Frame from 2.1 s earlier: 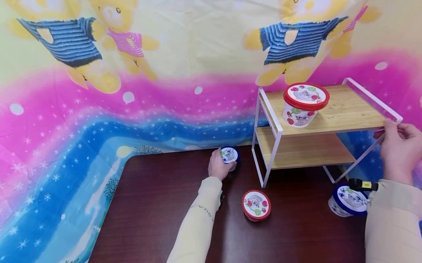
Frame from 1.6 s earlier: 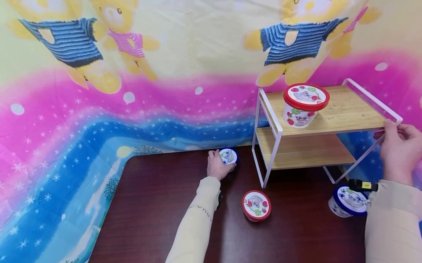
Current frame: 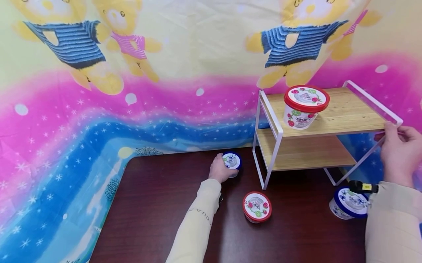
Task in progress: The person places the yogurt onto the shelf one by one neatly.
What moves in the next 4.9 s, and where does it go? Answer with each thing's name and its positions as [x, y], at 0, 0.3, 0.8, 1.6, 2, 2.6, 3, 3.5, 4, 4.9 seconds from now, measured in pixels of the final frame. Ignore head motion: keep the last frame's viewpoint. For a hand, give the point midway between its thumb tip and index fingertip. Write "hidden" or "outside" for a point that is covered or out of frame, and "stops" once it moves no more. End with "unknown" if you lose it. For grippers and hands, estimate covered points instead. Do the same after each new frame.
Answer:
blue-lidded blueberry yogurt cup: [231, 163] [231, 163] [231, 162] [233, 161] [234, 161] [234, 160] [234, 157] [237, 154] [238, 156] [242, 160]
left hand: [232, 162] [232, 162] [232, 160] [235, 159] [236, 158] [236, 157] [236, 154] [239, 152] [240, 153] [244, 158]

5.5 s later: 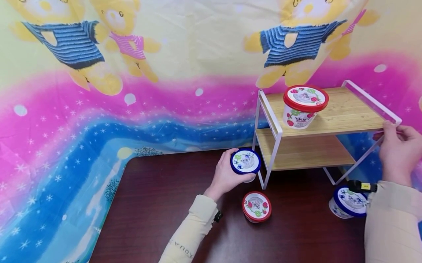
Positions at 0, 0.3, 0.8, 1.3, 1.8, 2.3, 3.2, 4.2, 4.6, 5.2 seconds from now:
blue-lidded blueberry yogurt cup: [245, 164] [248, 165] [251, 168] [255, 172] [262, 176] [267, 179] [278, 183] [299, 185] [306, 184] [306, 177]
left hand: [248, 161] [250, 163] [254, 166] [258, 170] [264, 174] [270, 177] [282, 181] [302, 185] [308, 183] [306, 175]

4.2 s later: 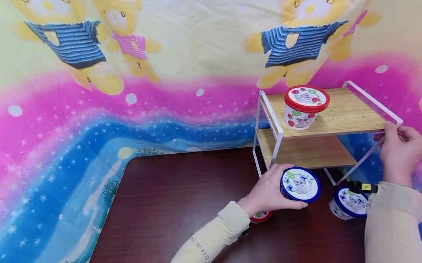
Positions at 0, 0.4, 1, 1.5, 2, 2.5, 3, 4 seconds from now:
blue-lidded blueberry yogurt cup: [300, 186] [306, 185] [307, 177] [310, 170] [311, 162] [305, 154] [302, 152] [297, 149]
left hand: [302, 185] [309, 183] [307, 176] [310, 169] [312, 160] [307, 151] [302, 147] [302, 148]

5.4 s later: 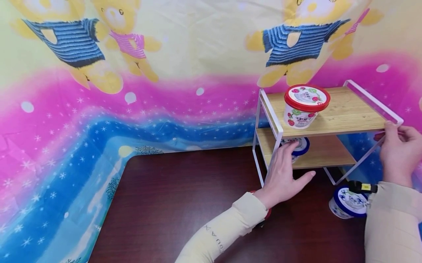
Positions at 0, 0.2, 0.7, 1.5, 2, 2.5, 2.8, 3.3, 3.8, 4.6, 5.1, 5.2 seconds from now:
left hand: [309, 157] [309, 158] [301, 158] [284, 154] [283, 142] [283, 135] [284, 135] [283, 138] stops
right hand: [396, 123] [395, 123] [395, 122] [396, 124] [395, 123] [395, 123] [396, 123] [395, 123] [396, 124] [404, 121] stops

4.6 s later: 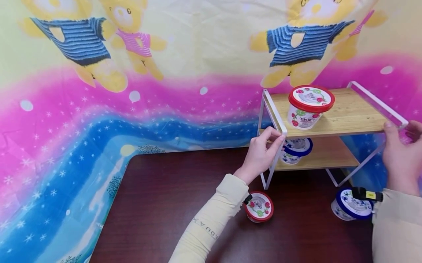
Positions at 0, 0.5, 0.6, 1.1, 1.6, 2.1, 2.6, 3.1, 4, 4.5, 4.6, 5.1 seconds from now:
right hand: [408, 122] [410, 121] [408, 120] [392, 123] [373, 127] [358, 136] [336, 146] [314, 160] [281, 183] [273, 191] [271, 193] [263, 199]

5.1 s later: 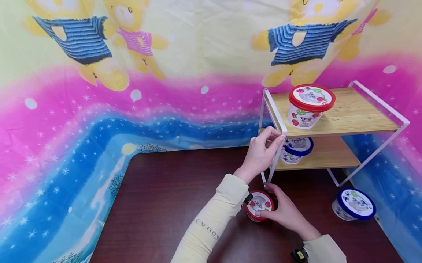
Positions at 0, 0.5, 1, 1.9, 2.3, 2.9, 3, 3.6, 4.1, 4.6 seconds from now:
red-lidded strawberry yogurt cup: [259, 206] [259, 205] [258, 205] [258, 204] [261, 203] [264, 201] [265, 200] [272, 196] [278, 191] [283, 187]

